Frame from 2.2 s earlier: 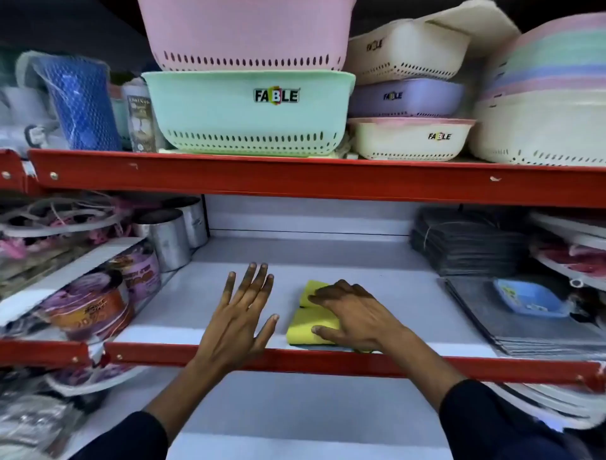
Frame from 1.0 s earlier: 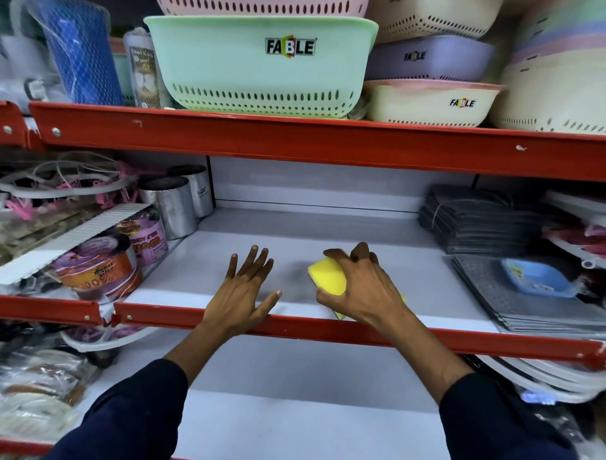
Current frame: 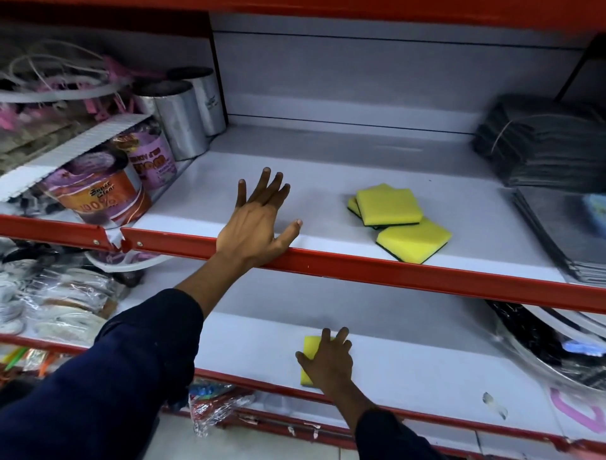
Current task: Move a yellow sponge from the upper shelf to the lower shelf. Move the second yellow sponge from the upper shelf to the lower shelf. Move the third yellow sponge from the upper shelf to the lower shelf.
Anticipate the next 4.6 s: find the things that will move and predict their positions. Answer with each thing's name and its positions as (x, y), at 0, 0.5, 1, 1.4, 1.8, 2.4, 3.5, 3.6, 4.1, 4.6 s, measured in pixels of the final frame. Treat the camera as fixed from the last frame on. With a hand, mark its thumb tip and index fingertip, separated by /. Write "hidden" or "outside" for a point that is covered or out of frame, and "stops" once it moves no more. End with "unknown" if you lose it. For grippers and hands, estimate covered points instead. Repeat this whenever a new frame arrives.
yellow sponge: (388, 206) (388, 206) (383, 200) (379, 218) (373, 335) (358, 365) (353, 367) stops
yellow sponge: (414, 240) (414, 240) (414, 240) (414, 240) (414, 240) (414, 240) (414, 240) (419, 236) (450, 242) (410, 350)
left hand: (298, 219)/(286, 183) (299, 221)/(287, 182) (300, 221)/(287, 181) (300, 220)/(287, 183) (300, 222)/(287, 186) (298, 219)/(286, 186) (300, 222)/(288, 186) (301, 222)/(288, 187) (345, 231)/(331, 189) (350, 233)/(333, 197)
right hand: (298, 351)/(326, 331) (333, 276)/(330, 260) (354, 203)/(378, 180) (361, 235)/(361, 186) (372, 362)/(345, 328) (357, 388)/(343, 344) (378, 233)/(423, 191) (378, 240)/(417, 199) (393, 258)/(416, 191) (393, 376)/(382, 319)

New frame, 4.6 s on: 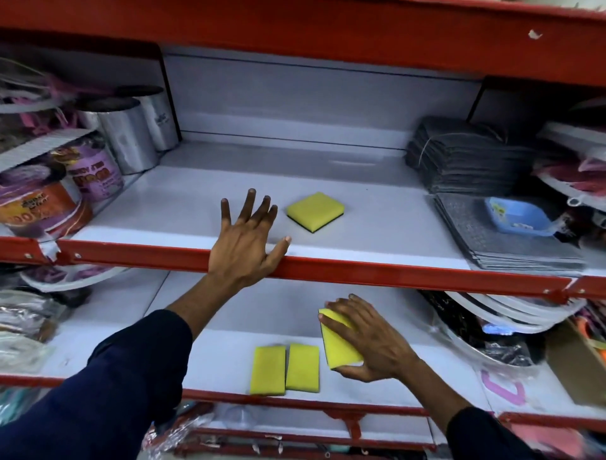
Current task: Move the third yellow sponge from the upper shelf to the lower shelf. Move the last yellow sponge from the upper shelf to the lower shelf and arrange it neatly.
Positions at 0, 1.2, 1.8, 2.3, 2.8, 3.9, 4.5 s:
yellow sponge: (340, 338) (342, 373) (342, 373) (342, 373) (342, 373) (342, 373) (337, 379)
yellow sponge: (315, 211) (315, 211) (310, 209) (359, 255) (381, 361) (380, 371) (371, 380)
left hand: (286, 236)/(273, 204) (287, 238)/(272, 207) (286, 236)/(271, 203) (286, 238)/(271, 206) (286, 239)/(271, 209) (340, 369)/(348, 345) (333, 389)/(336, 358)
right hand: (332, 367)/(322, 315) (330, 273)/(338, 234) (296, 224)/(323, 192) (351, 284)/(362, 223) (378, 393)/(371, 337) (384, 378)/(378, 357) (373, 393)/(366, 366)

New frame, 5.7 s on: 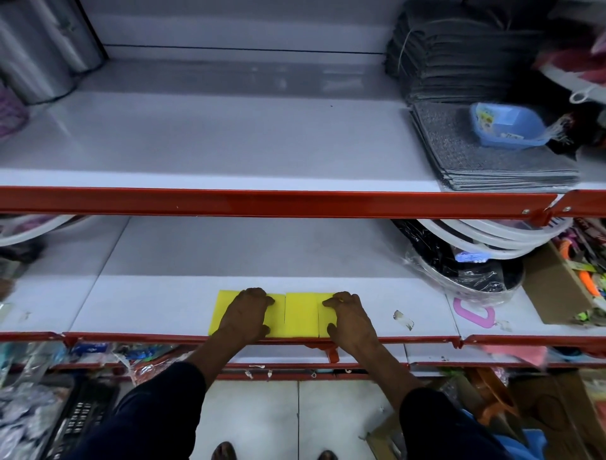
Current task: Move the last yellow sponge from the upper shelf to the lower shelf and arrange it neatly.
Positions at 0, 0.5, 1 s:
yellow sponge: (223, 311) (235, 314) (236, 314)
left hand: (269, 328)/(270, 296) (232, 321)/(227, 294) (237, 323)/(232, 297)

